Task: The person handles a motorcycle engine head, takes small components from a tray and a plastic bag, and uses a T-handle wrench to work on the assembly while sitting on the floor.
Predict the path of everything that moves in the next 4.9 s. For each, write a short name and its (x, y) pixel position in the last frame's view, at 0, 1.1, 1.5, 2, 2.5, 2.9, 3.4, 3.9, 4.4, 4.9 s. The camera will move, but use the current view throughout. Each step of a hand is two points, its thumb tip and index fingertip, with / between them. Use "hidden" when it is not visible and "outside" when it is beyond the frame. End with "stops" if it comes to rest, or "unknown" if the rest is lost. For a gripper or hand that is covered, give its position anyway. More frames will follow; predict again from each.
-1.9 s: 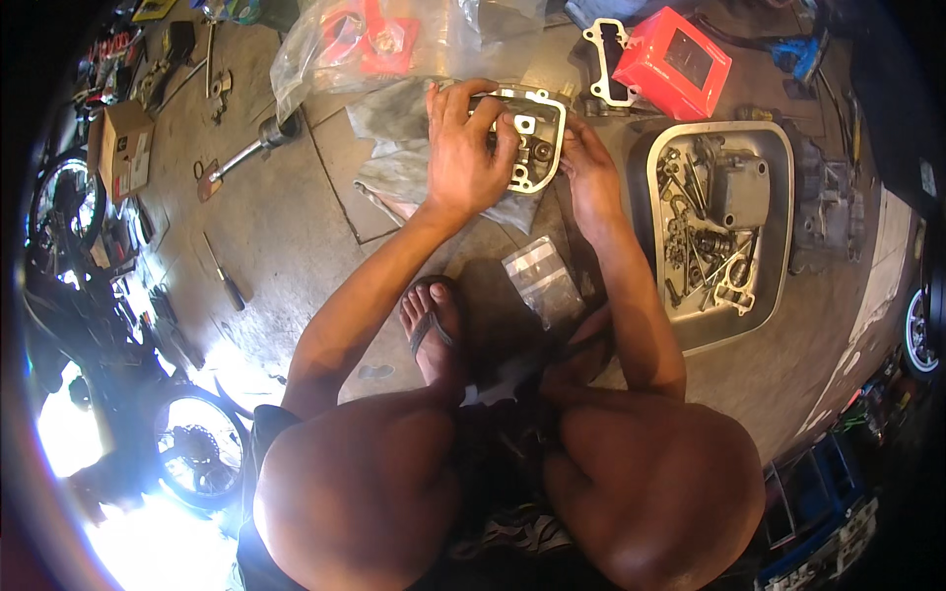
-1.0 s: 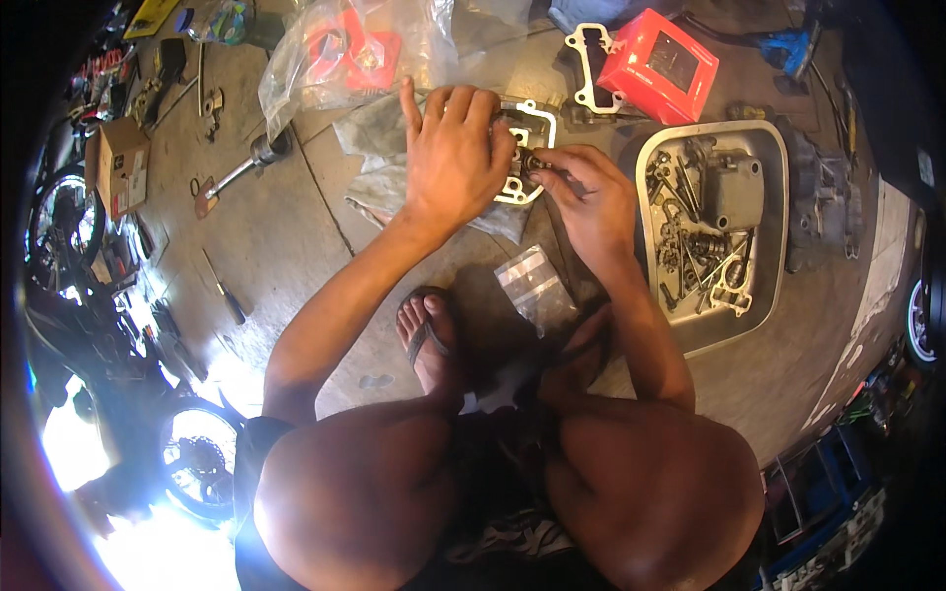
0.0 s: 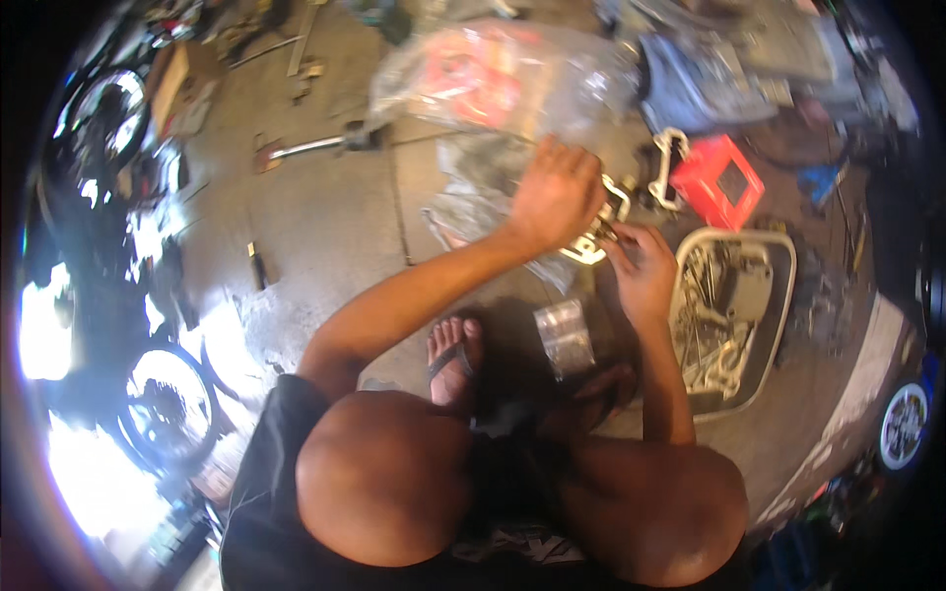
silver engine cylinder head: (599, 216) (572, 214) stops
small clear parts bag with red label: (565, 338) (565, 338) (565, 338) (565, 338) (565, 338) (576, 335) (570, 323) (550, 345) (536, 352) (540, 374)
left hand: (598, 185)/(593, 171) (511, 259)/(510, 248) (392, 168)/(394, 157) (481, 7)/outside (507, 320)/(524, 310) (548, 340)/(566, 318) (558, 328)/(564, 309) (564, 325)/(553, 272) (528, 327)/(526, 312) (328, 59)/(315, 58)
right hand: (606, 243)/(616, 227) (528, 263)/(530, 244) (527, 326)/(532, 313) (548, 344)/(551, 334) (573, 371)/(589, 339) (596, 338)/(599, 329) (598, 314)/(597, 308) (587, 320)/(616, 292) (559, 319)/(561, 312) (543, 353)/(549, 345)

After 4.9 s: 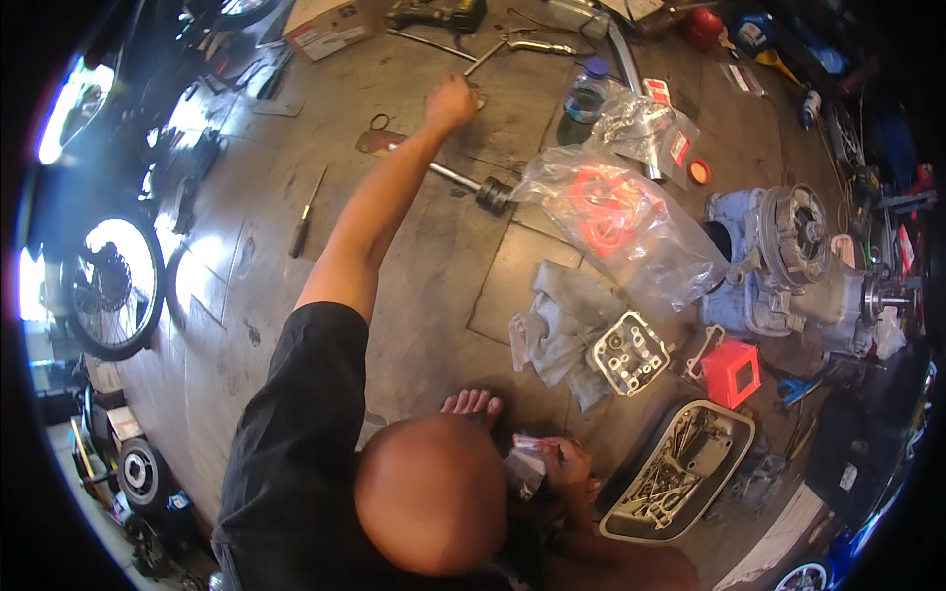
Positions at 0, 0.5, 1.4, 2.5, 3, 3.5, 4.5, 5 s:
small clear parts bag with red label: (526, 464) (536, 482) (563, 439) (590, 454) (576, 489) (559, 423) (537, 417) (612, 431)
metal T-handle socket wrench: (439, 46) (426, 47) (320, 113) outside (616, 556) (612, 528) (541, 518) (739, 467)
left hand: (472, 93)/(459, 83) (445, 87)/(439, 86) (131, 129)/(143, 91) outside (588, 481)/(612, 460) (558, 400)/(564, 390) (527, 385)/(539, 379) (621, 400)/(616, 392)
right hand: (538, 448)/(545, 442) (550, 467)/(559, 463) (600, 434)/(602, 424) (591, 483)/(619, 454) (604, 482)/(596, 465) (587, 500)/(584, 497) outside outside/(739, 569)

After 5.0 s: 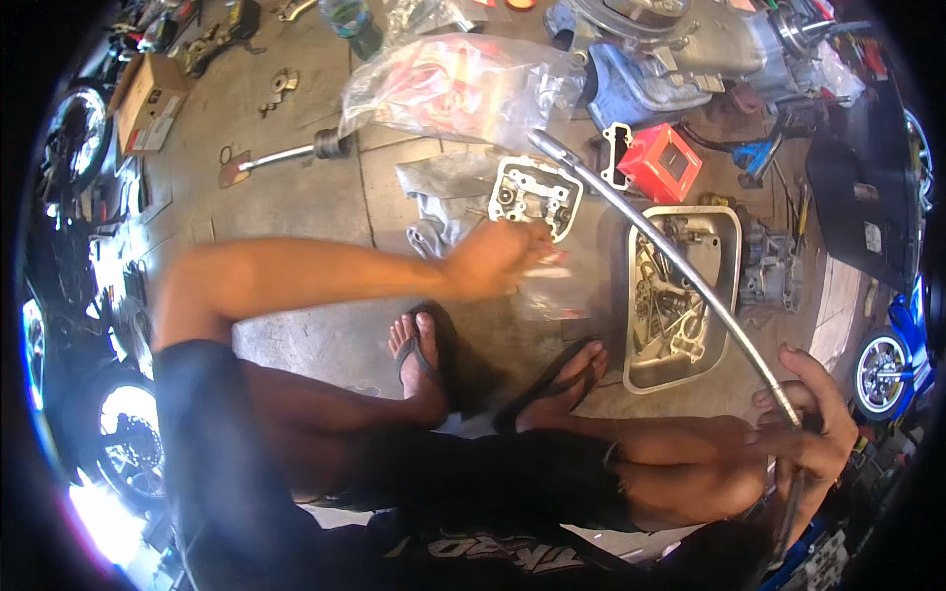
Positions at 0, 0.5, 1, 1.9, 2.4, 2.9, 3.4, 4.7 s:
small clear parts bag with red label: (551, 288) (611, 253) (611, 226) (598, 215) (601, 219) (580, 231) stops
metal T-handle socket wrench: (687, 269) (708, 283) (685, 263) (680, 254) (673, 257) (666, 263) (668, 264) (633, 290)
left hand: (549, 251)/(544, 246) (593, 252)/(587, 246) (582, 239)/(578, 240) (574, 233)/(572, 240) (572, 232)/(572, 244) (551, 253)/(545, 261) (510, 165)/(503, 168) (511, 186)/(506, 182)
right hand: (760, 445)/(769, 409) (790, 356)/(802, 370) (769, 315)/(781, 327) (767, 303)/(782, 307) (755, 304)/(769, 316) (742, 325)/(748, 328) (721, 309)/(703, 278) (700, 360)/(687, 333)

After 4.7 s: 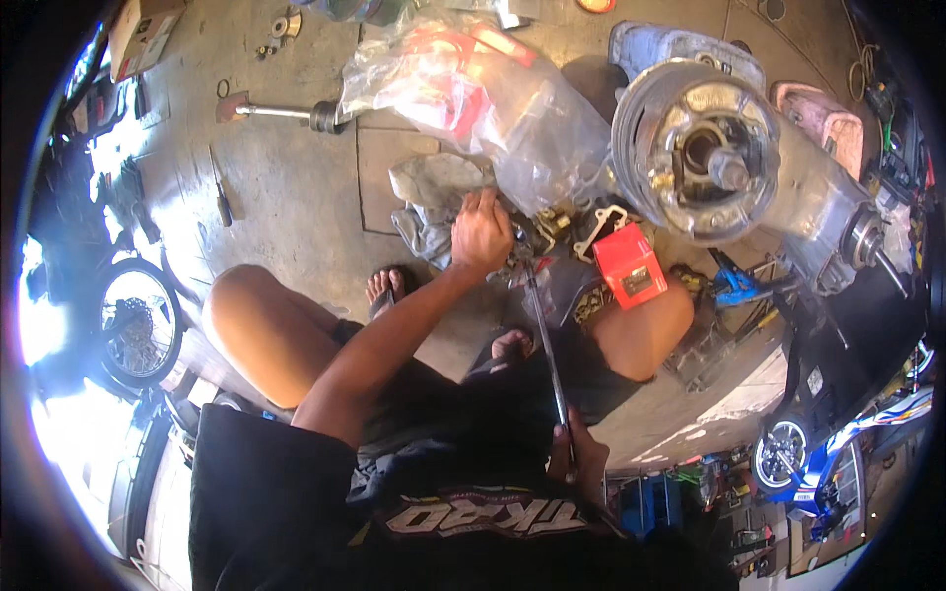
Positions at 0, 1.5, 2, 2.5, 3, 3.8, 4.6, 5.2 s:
silver engine cylinder head: (517, 241) (518, 243) (517, 246) (518, 239) (521, 228) (510, 223) (508, 244) (508, 244)
small clear parts bag with red label: (535, 279) (535, 279) (535, 279) (535, 279) (535, 279) (535, 279) (537, 264) (521, 310)
metal T-handle socket wrench: (548, 355) (544, 349) (546, 352) (549, 356) (548, 366) (488, 365) (466, 385) (467, 395)
left hand: (498, 206)/(497, 195) (493, 212)/(493, 199) (495, 207)/(497, 194) (496, 205)/(495, 196) (501, 188)/(502, 183) (497, 180)/(494, 174) (504, 282)/(523, 275) (547, 296)/(549, 278)
right hand: (559, 432)/(566, 406) (538, 437)/(549, 430) (544, 431)/(555, 427) (555, 421)/(560, 403) (553, 420)/(557, 407) (489, 414)/(494, 395) (453, 438)/(449, 423) (473, 448)/(473, 426)

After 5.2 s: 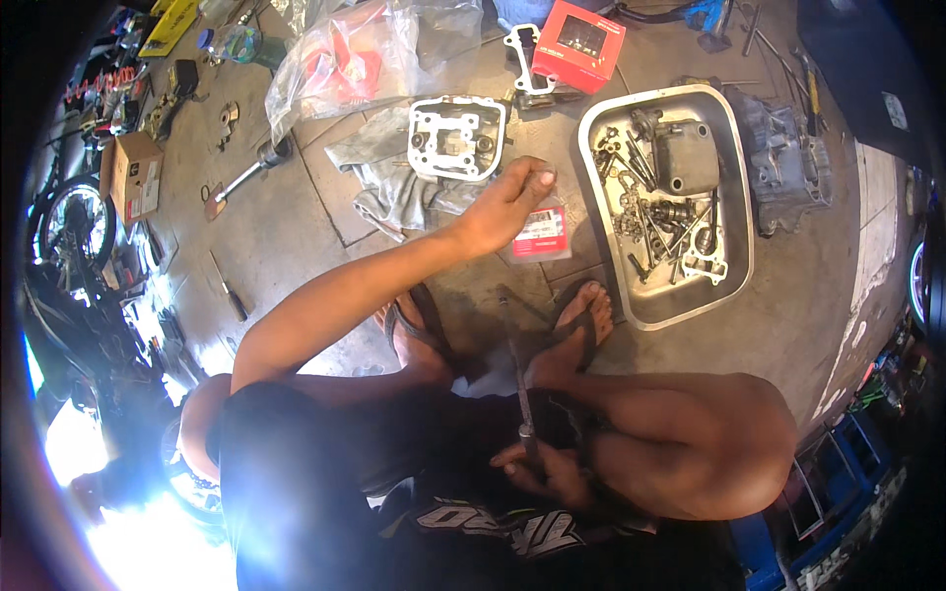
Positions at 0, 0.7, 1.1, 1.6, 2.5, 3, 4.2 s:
small clear parts bag with red label: (540, 229) (517, 225) (482, 246) (562, 328) (583, 352) (624, 328) (591, 276)
metal T-handle socket wrench: (519, 374) (512, 378) (488, 399) stops
left hand: (549, 181)/(547, 173) (512, 236)/(505, 220) (465, 251)/(455, 230) (510, 369)/(479, 349) (567, 346)/(612, 292) (543, 292)/(540, 299) (585, 297)/(619, 260)
right hand: (570, 464)/(557, 428) (509, 489)/(494, 445) (515, 535)/(491, 478) (623, 351)/(630, 342) (644, 331)/(636, 299) (702, 367)/(696, 376) (594, 320)/(612, 289)

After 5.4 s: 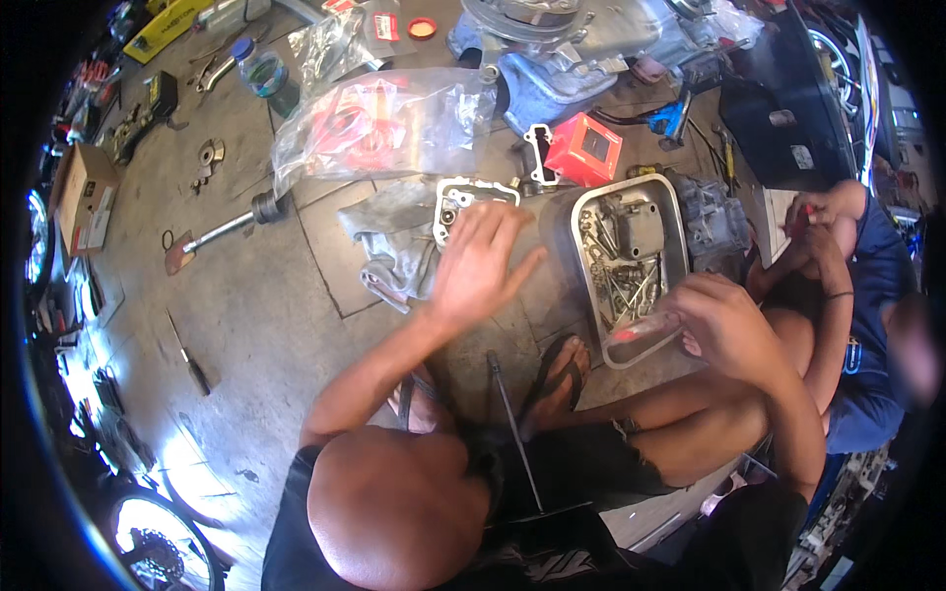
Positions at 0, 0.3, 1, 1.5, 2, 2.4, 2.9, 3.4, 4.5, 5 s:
silver engine cylinder head: (473, 207) (483, 213) (464, 223) (463, 217) (462, 217) (461, 216) (461, 215) (471, 214) stops
small clear parts bag with red label: (643, 327) (597, 303) (495, 274) stops
metal T-handle socket wrench: (516, 436) (516, 436) (516, 436) (516, 436) (516, 436) (516, 436) (516, 436) (526, 443) (573, 331) (569, 317)
left hand: (545, 264)/(530, 218) (509, 248)/(507, 197) (478, 267)/(471, 238) (480, 255)/(481, 239) (486, 259)/(491, 248) (482, 257)/(490, 247) (478, 259)/(487, 249) (485, 263)/(491, 249) (480, 259)/(488, 241) (481, 258)/(489, 240)
right hand: (682, 319)/(669, 310) (629, 288)/(606, 283) (509, 254)/(506, 245) (499, 242)/(509, 229) (499, 237)/(512, 227) (495, 241)/(508, 229) (498, 243)/(512, 225) (581, 506)/(541, 490) (627, 427)/(629, 407) (635, 384)/(634, 374)

